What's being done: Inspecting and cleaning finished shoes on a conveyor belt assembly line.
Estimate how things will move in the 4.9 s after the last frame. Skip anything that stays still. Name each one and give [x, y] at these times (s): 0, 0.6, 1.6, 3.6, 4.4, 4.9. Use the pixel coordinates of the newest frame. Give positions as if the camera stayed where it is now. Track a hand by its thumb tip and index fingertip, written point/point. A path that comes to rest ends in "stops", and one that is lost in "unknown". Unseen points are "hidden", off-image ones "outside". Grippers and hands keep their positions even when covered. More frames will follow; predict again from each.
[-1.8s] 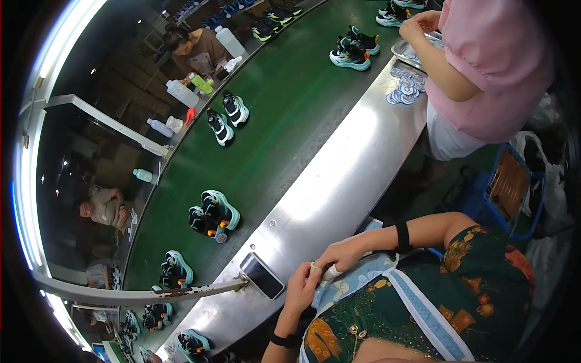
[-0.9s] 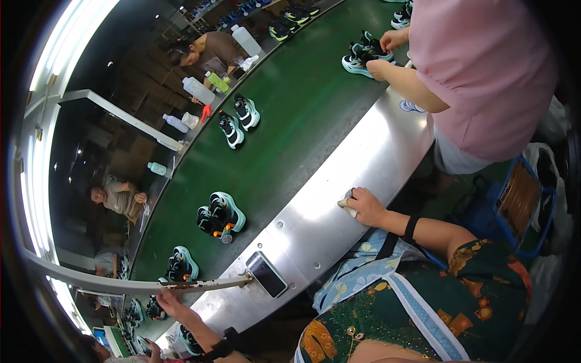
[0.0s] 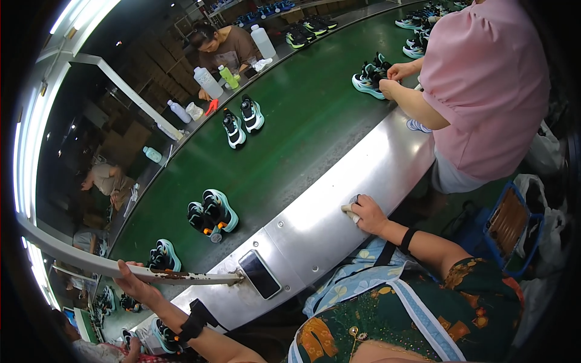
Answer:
left hand: [119, 262]/[120, 263] [121, 258]/[122, 259] [124, 255]/[124, 255] [129, 253]/[129, 254] stops
right hand: [351, 214]/[346, 210] [354, 208]/[351, 205] [357, 203]/[352, 199] unknown

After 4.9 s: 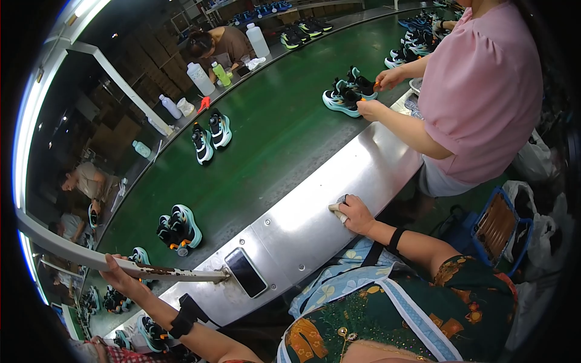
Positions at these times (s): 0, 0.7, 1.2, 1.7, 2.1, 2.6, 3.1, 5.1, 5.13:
black and mint sneaker: [342, 101] [342, 101] [329, 103] [312, 160] [309, 220] [274, 227] stops
black and mint sneaker: [360, 85] [360, 85] [332, 83] [319, 132] [301, 192] [336, 236] [332, 234] [323, 233] [323, 234]
right hand: [338, 214]/[334, 208] [334, 194]/[331, 189] [347, 101]/[350, 97] [335, 160]/[337, 154] [333, 221]/[328, 205] [353, 255]/[337, 247] [343, 239]/[324, 221] [328, 238]/[325, 228] [328, 236]/[324, 226]

